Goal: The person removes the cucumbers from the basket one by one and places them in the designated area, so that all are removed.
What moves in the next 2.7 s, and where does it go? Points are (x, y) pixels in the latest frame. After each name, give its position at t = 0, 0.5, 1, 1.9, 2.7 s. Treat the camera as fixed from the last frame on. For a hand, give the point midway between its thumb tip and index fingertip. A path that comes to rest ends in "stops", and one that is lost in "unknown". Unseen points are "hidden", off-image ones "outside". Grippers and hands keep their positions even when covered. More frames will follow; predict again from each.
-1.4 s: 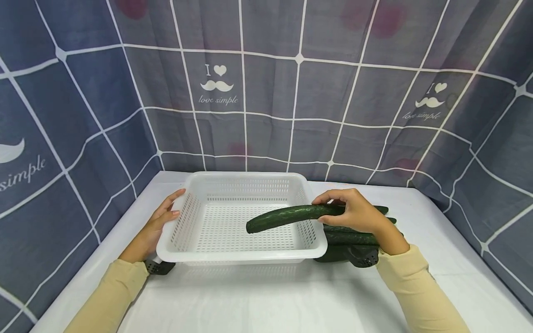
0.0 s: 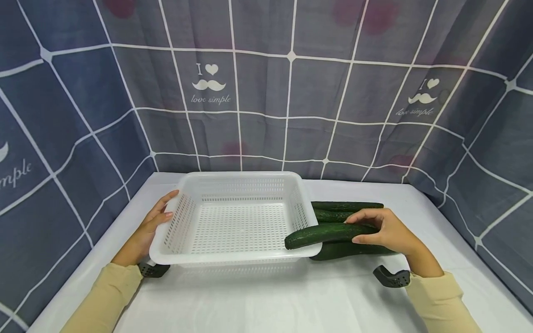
dark green cucumber: (335, 232) (347, 235) (354, 237) (363, 245) (349, 254)
right hand: (350, 234) (363, 239) (370, 241) (378, 247) (366, 258)

